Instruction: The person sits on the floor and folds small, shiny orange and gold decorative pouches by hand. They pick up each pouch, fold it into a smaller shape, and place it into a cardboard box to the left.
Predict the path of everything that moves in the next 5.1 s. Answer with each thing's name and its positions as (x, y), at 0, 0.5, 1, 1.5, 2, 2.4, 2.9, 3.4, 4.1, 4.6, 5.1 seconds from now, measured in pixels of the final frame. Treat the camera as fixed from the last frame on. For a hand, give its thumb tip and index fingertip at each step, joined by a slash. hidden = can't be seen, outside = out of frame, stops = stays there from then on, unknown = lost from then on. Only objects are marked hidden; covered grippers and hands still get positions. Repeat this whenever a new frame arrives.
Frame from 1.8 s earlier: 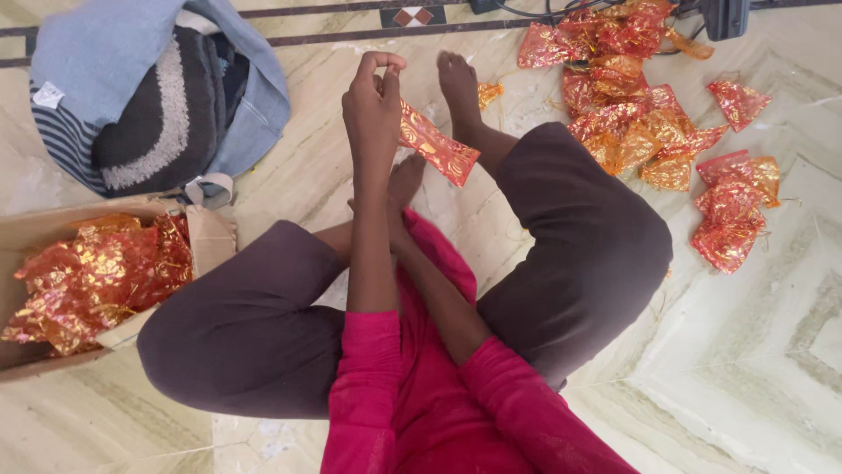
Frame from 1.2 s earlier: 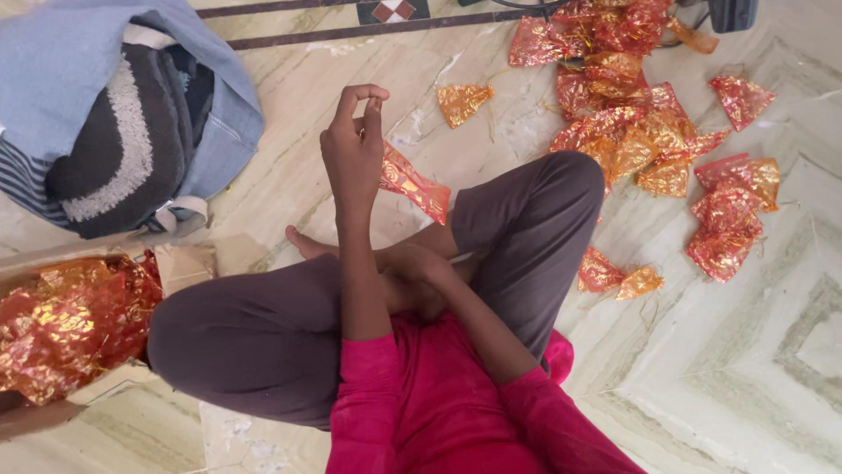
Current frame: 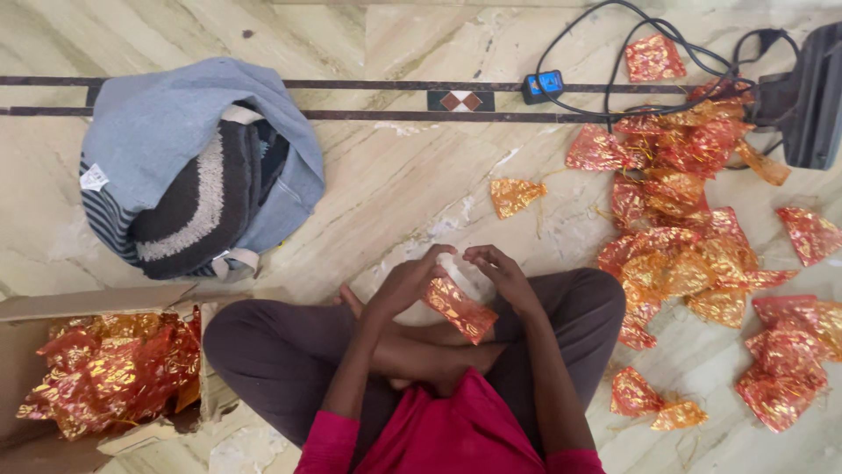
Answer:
red and gold drawstring pouch: (460, 308) (444, 322) (462, 305) (452, 294) (436, 307) (440, 299) (442, 297) (437, 281) (426, 286) (414, 272) (434, 265)
left hand: (442, 273)/(452, 249) (434, 282)/(447, 258) (421, 283)/(428, 265) (412, 265)/(420, 269) (408, 263)/(420, 259) (411, 264)/(419, 264) (408, 262)/(418, 261) (396, 262)/(407, 255) (393, 262)/(395, 251) (377, 248)/(376, 243) (348, 244)/(344, 243)
right hand: (479, 261)/(471, 255) (455, 271)/(439, 275) (456, 253)/(444, 269) (460, 246)/(447, 256) (442, 266)/(426, 274) (453, 258)/(440, 259) (456, 251)/(443, 252) (442, 252)/(432, 247) (444, 255)/(436, 244) (460, 247)/(458, 238) (479, 240)/(492, 235)

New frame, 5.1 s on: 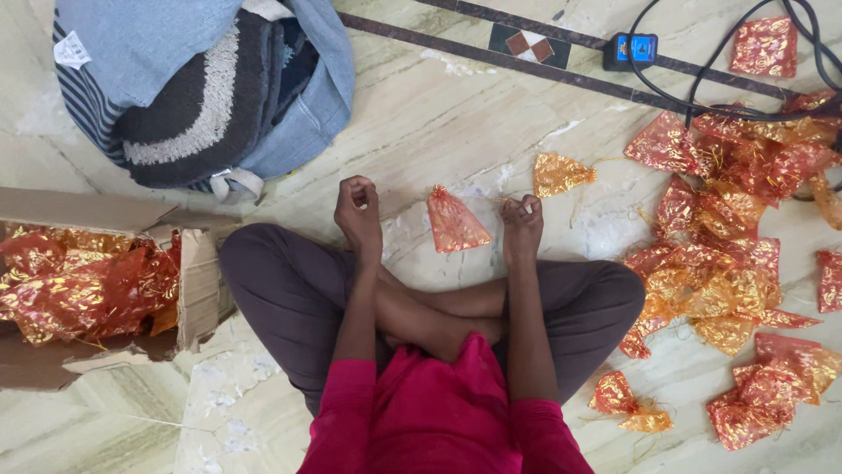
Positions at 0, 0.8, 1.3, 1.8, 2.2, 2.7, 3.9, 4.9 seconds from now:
red and gold drawstring pouch: (454, 222) (72, 246) (157, 269) hidden hidden hidden hidden hidden
orange and gold drawstring pouch: (559, 174) (559, 174) (559, 174) (559, 174) (559, 174) (559, 174) (473, 205) (439, 192)
left hand: (369, 185)/(365, 183) (67, 350)/(35, 371) (143, 277)/(69, 300) (159, 245)/(94, 244) (188, 250)/(108, 238) (141, 270)/(110, 291) (469, 188)/(466, 183) (415, 187)/(413, 184)
right hand: (507, 206)/(523, 204) (487, 211)/(490, 206) (481, 210)/(485, 206) (478, 210)/(481, 205) (481, 210)/(485, 207) (541, 203)/(563, 177) (492, 194)/(494, 187) (510, 198)/(510, 196)

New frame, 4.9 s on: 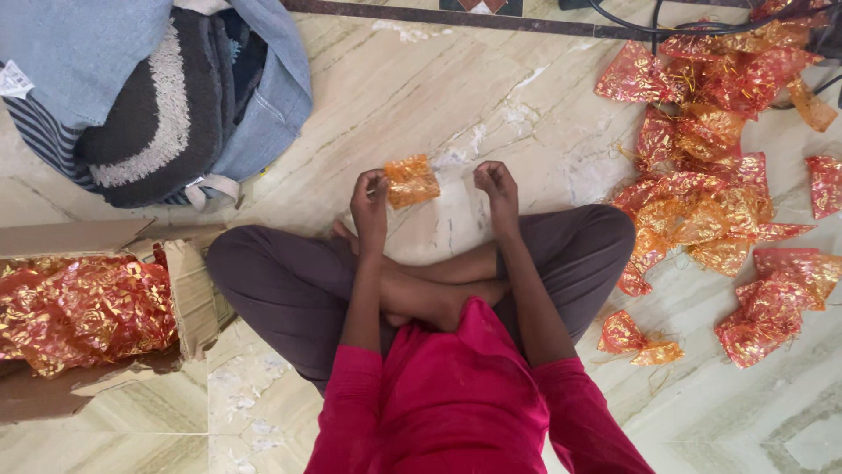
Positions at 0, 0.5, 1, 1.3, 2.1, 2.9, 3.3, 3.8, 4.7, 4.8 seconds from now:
orange and gold drawstring pouch: (410, 180) (425, 197) (427, 218) (443, 230) (441, 240) (433, 227) (430, 224) (420, 227) (420, 210) (418, 209)
left hand: (382, 181)/(380, 178) (409, 185)/(399, 164) (423, 193)/(427, 185) (431, 199)/(428, 194) (413, 185)/(418, 206) (410, 185)/(413, 195) (408, 184)/(405, 201) (409, 185)/(409, 196) (386, 189)/(385, 193) (386, 189)/(385, 193)
right hand: (480, 173)/(480, 171) (436, 198)/(441, 177) (440, 198)/(439, 192) (445, 191)/(440, 191) (450, 189)/(439, 202) (452, 187)/(442, 190) (442, 196)/(437, 179) (430, 205)/(424, 197) (425, 201)/(422, 203) (423, 202)/(421, 208)

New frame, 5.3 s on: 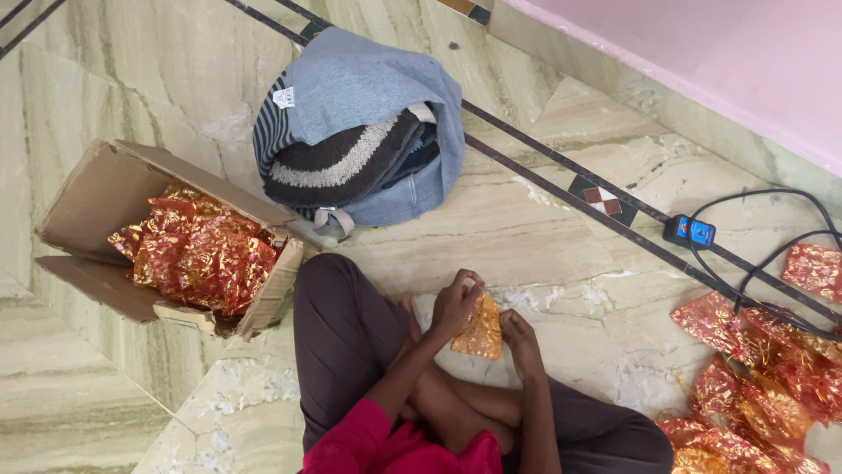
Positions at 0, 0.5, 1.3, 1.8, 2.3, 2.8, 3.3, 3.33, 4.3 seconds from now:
orange and gold drawstring pouch: (479, 328) (498, 331) (491, 322) (487, 326) (482, 322) (482, 319) (481, 302) (482, 301) (482, 294)
left hand: (481, 286)/(476, 284) (485, 300)/(490, 293) (469, 288)/(473, 286) (460, 287)/(462, 288) (462, 288)/(462, 283) (469, 289)/(465, 288) (441, 267)/(445, 269) (442, 266)/(446, 268) (452, 264)/(453, 264)
right hand: (505, 316)/(500, 325) (532, 312)/(525, 315) (538, 312)/(529, 312) (539, 310)/(531, 311) (528, 307)/(524, 312) (525, 310)/(518, 313) (553, 309)/(544, 312) (552, 309)/(545, 312) outside

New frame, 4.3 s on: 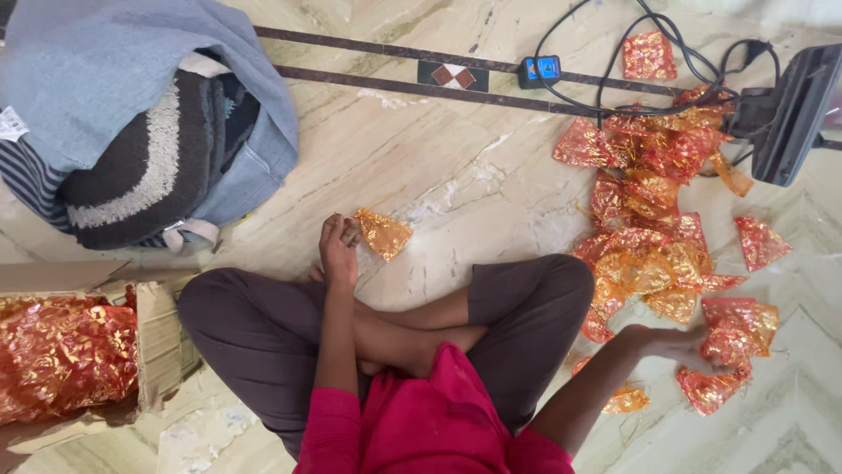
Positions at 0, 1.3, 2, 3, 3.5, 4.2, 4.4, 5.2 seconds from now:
orange and gold drawstring pouch: (383, 233) (45, 383) outside stops
orange and gold drawstring pouch: hidden hidden hidden (593, 265) (585, 218) (376, 271) (365, 274) (382, 286)
orange and gold patterned pouch: hidden hidden hidden (592, 284) (591, 224) (368, 316) (370, 304) (459, 223)
left hand: (337, 221)/(339, 220) (18, 423)/outside outside outside outside (391, 254)/(384, 248) (376, 257)/(370, 244) (378, 260)/(374, 246)

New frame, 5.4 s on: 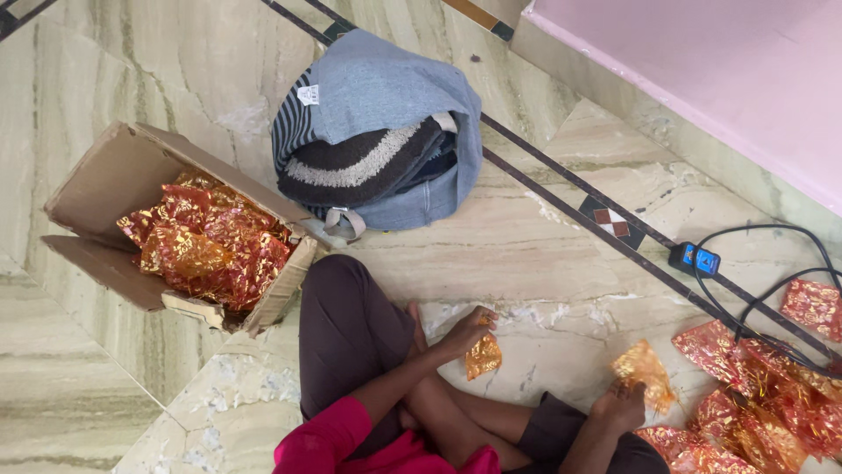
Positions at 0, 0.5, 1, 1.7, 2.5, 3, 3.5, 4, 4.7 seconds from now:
orange and gold patterned pouch: (643, 373) (667, 402) stops
left hand: (489, 328)/(494, 318) (500, 347)/(511, 303) (487, 345)/(499, 307) (489, 333)/(488, 313) (487, 324)/(484, 302) (494, 334)/(490, 316) (492, 331)/(492, 320) (490, 332)/(490, 324) (484, 338)/(496, 328)
right hand: (644, 373)/(638, 369) (504, 337)/(502, 328) (497, 348)/(497, 336) (523, 344)/(526, 334) (508, 342)/(505, 340) (506, 348)/(504, 333) stops

